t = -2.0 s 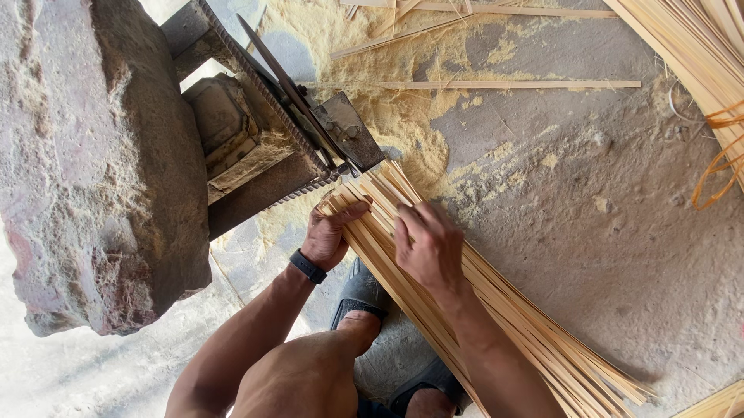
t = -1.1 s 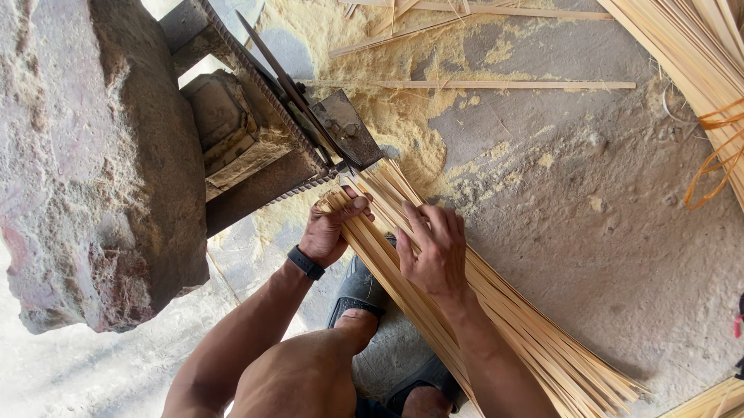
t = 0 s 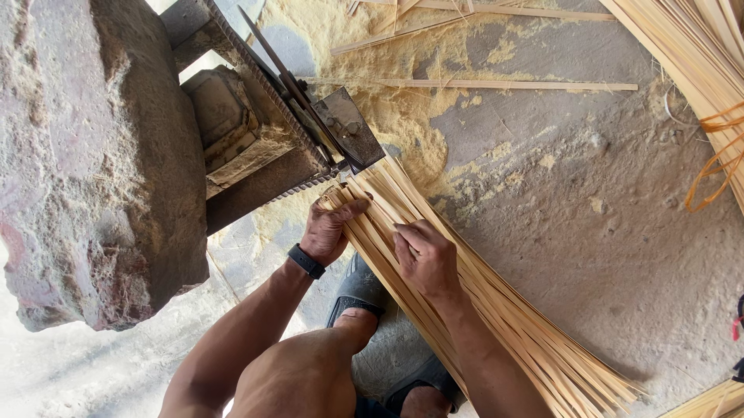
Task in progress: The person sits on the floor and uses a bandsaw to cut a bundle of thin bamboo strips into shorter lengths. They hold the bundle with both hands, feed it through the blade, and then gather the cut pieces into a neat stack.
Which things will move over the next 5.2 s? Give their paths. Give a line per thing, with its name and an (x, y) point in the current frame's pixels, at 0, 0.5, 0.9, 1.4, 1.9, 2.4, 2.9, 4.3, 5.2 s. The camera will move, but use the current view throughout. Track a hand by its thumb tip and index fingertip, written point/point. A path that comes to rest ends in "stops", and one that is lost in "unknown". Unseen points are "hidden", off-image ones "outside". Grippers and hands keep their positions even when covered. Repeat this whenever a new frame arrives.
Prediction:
right hand: (397, 232)/(398, 223) (369, 192)/(371, 185) (394, 232)/(397, 218) (374, 195)/(375, 194) (402, 220)/(406, 210) (369, 195)/(371, 193) (419, 230)/(415, 233) (387, 205)/(392, 200) (395, 209)/(400, 203)

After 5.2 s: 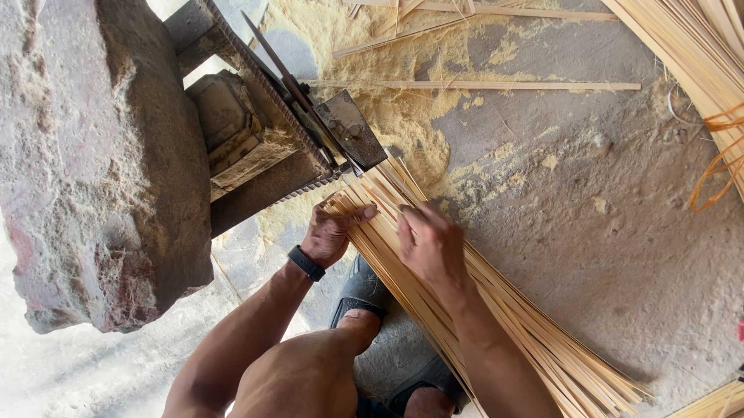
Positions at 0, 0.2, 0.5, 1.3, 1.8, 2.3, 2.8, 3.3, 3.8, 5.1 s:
right hand: (398, 211)/(402, 204) (401, 236)/(404, 225) (378, 201)/(381, 194) (397, 225)/(398, 215) (374, 195)/(377, 191) (393, 212)/(395, 200) (398, 209)/(398, 213) (407, 235)/(407, 226) (370, 199)/(374, 198) (368, 190)/(371, 191)

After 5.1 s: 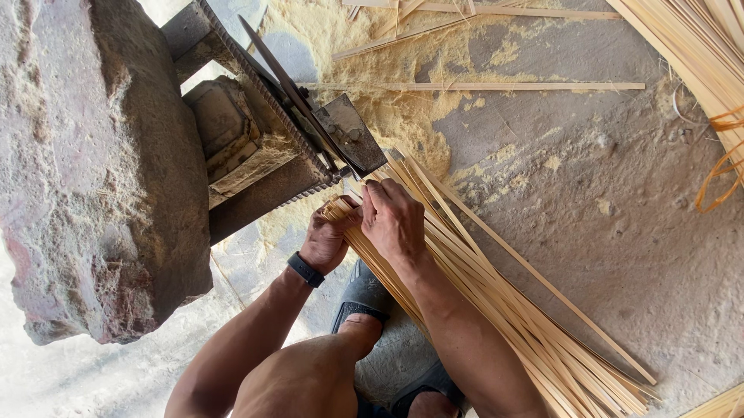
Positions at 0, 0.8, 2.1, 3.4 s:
right hand: (368, 194)/(371, 195) (396, 216)/(403, 220) (399, 226)/(399, 220) (373, 200)/(375, 201)

